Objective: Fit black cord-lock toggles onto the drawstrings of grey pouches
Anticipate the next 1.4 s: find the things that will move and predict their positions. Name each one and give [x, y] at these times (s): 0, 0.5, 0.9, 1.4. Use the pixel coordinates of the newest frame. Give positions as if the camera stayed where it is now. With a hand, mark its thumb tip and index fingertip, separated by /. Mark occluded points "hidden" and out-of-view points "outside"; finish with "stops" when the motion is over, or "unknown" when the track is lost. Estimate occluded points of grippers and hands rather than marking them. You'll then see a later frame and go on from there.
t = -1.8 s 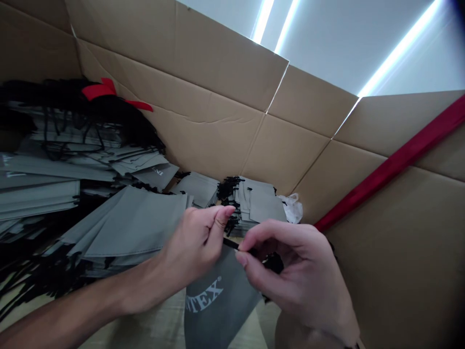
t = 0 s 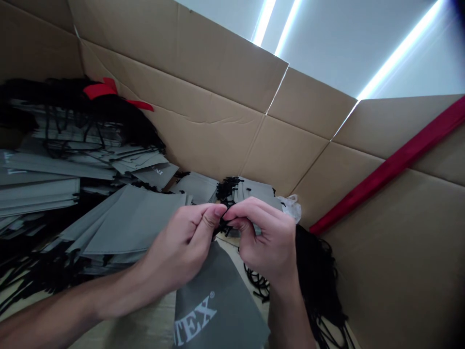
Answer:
grey INTEX pouch with black drawstring: [217, 305] [243, 261] [241, 193] [207, 177]
left hand: [224, 205]/[213, 239] [226, 231]/[220, 245] [233, 223]/[242, 202] [256, 281]/[246, 294]
right hand: [241, 214]/[228, 224] [287, 200]/[285, 195] [240, 213]/[242, 220] [228, 190]/[230, 196]

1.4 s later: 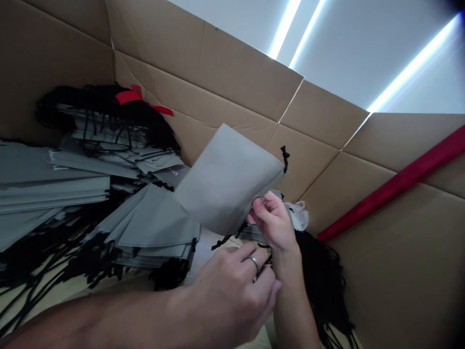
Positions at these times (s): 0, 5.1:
grey INTEX pouch with black drawstring: [229, 181] [266, 179]
left hand: [277, 279]/[267, 290] [222, 247]/[271, 216]
right hand: [250, 195]/[248, 200] [293, 182]/[286, 184]

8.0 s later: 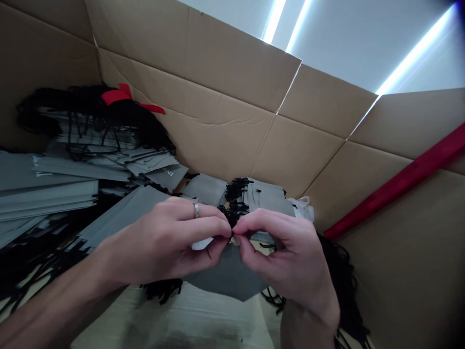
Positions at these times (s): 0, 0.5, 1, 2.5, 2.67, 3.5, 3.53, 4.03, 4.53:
grey INTEX pouch with black drawstring: [227, 270] [226, 277] [227, 265] [229, 293] [233, 271] [235, 269] [235, 268] [223, 294] [234, 276]
left hand: [221, 233]/[227, 240] [224, 234]/[228, 237] [217, 234]/[220, 240] [226, 238]/[233, 243] [221, 261]/[241, 257] [231, 235]/[237, 236] [231, 234]/[236, 237] [227, 238]/[229, 245] [240, 232]/[230, 254]
right hand: [240, 234]/[234, 237] [242, 234]/[237, 232] [239, 233]/[233, 236] [247, 235]/[246, 235] [248, 233]/[246, 237] [251, 232]/[248, 237] [251, 232]/[248, 238] [250, 234]/[250, 238] [240, 254]/[249, 205]

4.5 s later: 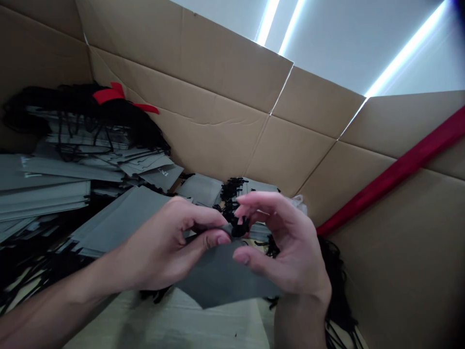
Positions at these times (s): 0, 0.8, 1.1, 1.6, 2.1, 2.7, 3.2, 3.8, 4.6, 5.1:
grey INTEX pouch with black drawstring: [224, 271] [199, 311] [216, 278] [223, 261] [198, 284] [222, 246] [222, 292] [213, 305] [204, 312] [186, 316]
left hand: [230, 229]/[221, 251] [223, 253]/[221, 268] [221, 241]/[221, 257] [236, 232]/[239, 231] [229, 226]/[233, 223] [243, 235]/[237, 224] [235, 237]/[218, 265] [232, 243]/[208, 270] [228, 240]/[213, 275] [230, 256]/[212, 287]
right hand: [230, 251]/[238, 203] [244, 265]/[247, 240] [240, 239]/[246, 224] [244, 215]/[240, 218] [239, 214]/[235, 220] [243, 212]/[243, 218] [242, 224]/[242, 228] [254, 226]/[253, 206] [260, 234]/[256, 202] [250, 243]/[252, 248]

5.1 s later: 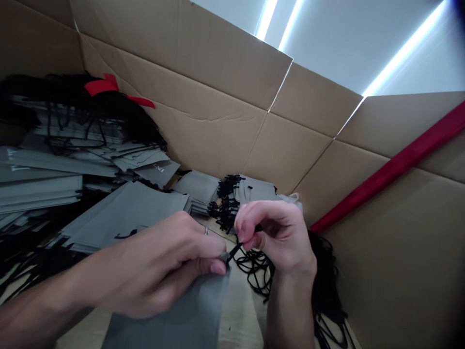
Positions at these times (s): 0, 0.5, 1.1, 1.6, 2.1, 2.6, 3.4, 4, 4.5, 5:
grey INTEX pouch with black drawstring: [178, 310] [179, 310] [217, 271] [212, 270] [170, 307] [174, 312] [199, 292] [234, 267] [258, 271] [233, 186]
left hand: [223, 251]/[205, 282] [217, 257]/[195, 280] [228, 225]/[214, 248] [217, 224]/[218, 238] [219, 235]/[212, 254] [218, 238]/[205, 260] [226, 223]/[228, 243] [235, 227]/[237, 238] [234, 245]/[216, 259] [218, 176]/[213, 194]
right hand: [244, 239]/[246, 243] [238, 234]/[244, 220] [230, 223]/[240, 193] [227, 225]/[226, 223] [224, 230]/[214, 230] [229, 241]/[224, 244] [232, 224]/[241, 210] [247, 209]/[244, 204] [279, 199]/[275, 196] [278, 210]/[276, 206]

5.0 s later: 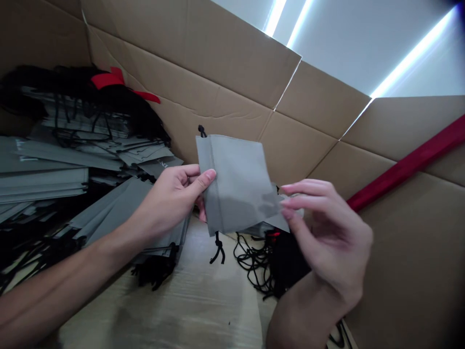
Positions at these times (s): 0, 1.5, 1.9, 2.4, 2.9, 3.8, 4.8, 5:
grey INTEX pouch with black drawstring: [238, 184] [225, 256] [222, 246] [223, 261] [211, 260] [218, 262] [215, 262] [218, 248]
left hand: [224, 174]/[218, 191] [235, 223]/[235, 221] [234, 225]/[239, 224] [227, 229]/[235, 226] [219, 218]/[225, 222] [220, 218]/[224, 226] [223, 224]/[226, 226] [225, 225]/[225, 229]
right hand: [284, 209]/[282, 206] [247, 225]/[251, 223] [247, 223]/[245, 222] [245, 224]/[240, 228] [238, 221]/[229, 226] [237, 222]/[230, 223] [239, 223]/[234, 220] [238, 222]/[232, 224]

